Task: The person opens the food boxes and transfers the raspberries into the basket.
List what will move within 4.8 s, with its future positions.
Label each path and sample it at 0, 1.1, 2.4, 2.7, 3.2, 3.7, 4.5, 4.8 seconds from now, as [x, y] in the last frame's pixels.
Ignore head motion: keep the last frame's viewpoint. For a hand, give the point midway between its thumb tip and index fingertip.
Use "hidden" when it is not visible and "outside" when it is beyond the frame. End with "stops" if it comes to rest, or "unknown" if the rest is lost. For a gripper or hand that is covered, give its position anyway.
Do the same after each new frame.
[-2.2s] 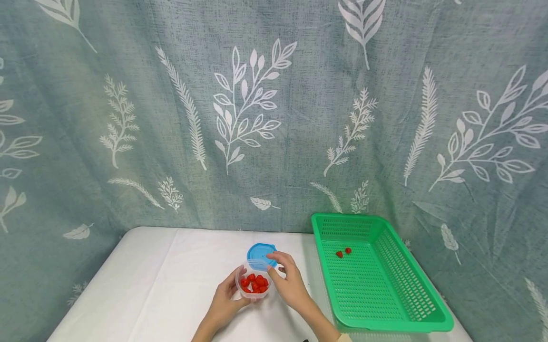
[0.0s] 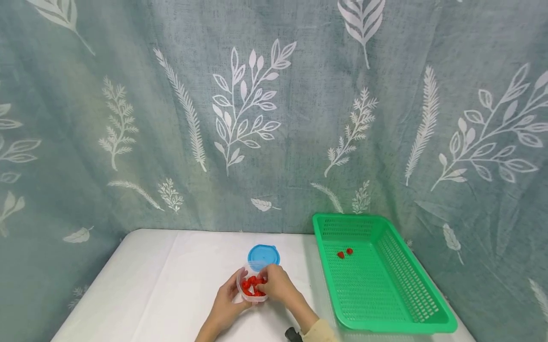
red raspberry: hidden hidden [261, 267] [261, 272] [262, 278] [284, 278] [345, 245] [351, 238]
right hand: [264, 281] [263, 279] [264, 265] [263, 268] [266, 272] [288, 271] [344, 241] [350, 234]

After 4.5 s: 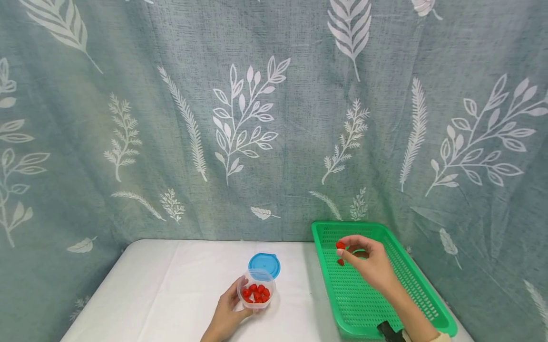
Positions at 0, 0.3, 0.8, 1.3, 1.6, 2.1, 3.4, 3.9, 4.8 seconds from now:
red raspberry: [340, 246] [346, 240] [357, 242] [361, 247] [361, 252] [351, 268] stops
right hand: [342, 245] [348, 238] [358, 241] [364, 248] [364, 252] [363, 252] [279, 292] [275, 284] [266, 276]

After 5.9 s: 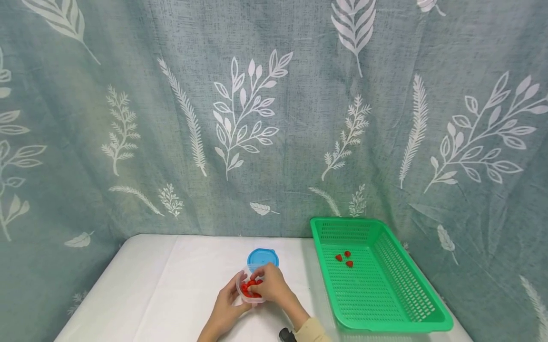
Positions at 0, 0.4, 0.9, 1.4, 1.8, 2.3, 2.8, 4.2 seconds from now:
right hand: [258, 281] [259, 280] [260, 278] [262, 277] [261, 277] [261, 278] [259, 279] [265, 264]

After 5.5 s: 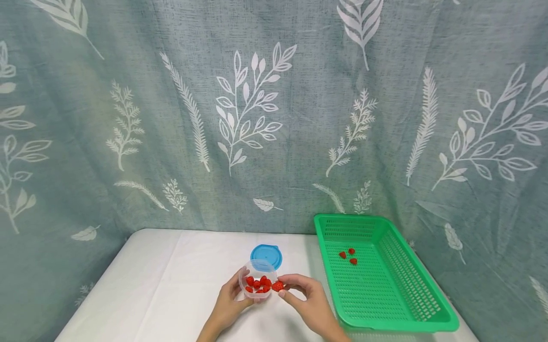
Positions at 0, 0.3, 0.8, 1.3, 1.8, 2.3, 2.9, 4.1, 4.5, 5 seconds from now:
red raspberry: [277, 286] [297, 282] [340, 236] [357, 219] [362, 226] [363, 234] [362, 256] stops
right hand: [284, 280] [303, 276] [345, 235] [361, 217] [365, 224] [366, 232] [371, 227] [277, 264] [263, 265] [257, 277]

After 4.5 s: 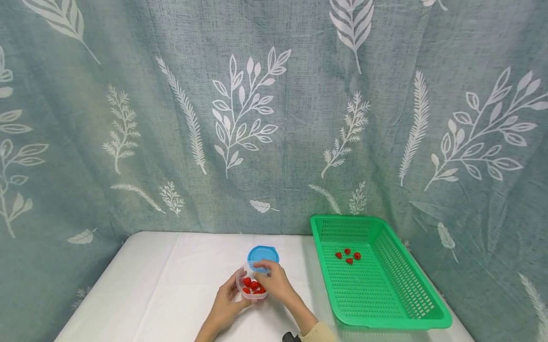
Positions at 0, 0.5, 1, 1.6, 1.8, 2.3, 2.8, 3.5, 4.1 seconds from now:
red raspberry: [247, 281] [245, 280] [247, 279] [248, 276] [249, 275] [251, 271] [258, 263] [270, 257] [302, 241]
right hand: [260, 266] [254, 277] [256, 278] [256, 276] [255, 274] [258, 267] [264, 261] [275, 257] [306, 242]

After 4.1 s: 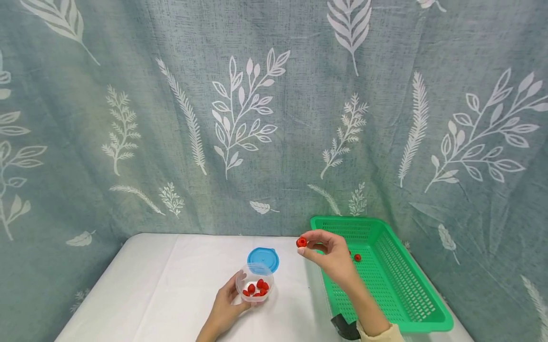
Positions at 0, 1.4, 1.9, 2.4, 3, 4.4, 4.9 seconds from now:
red raspberry: [301, 242] [356, 236] [356, 238] [357, 244] hidden [349, 255] [349, 255]
right hand: [305, 243] [357, 236] [359, 237] [360, 243] [327, 237] [259, 278] [259, 286]

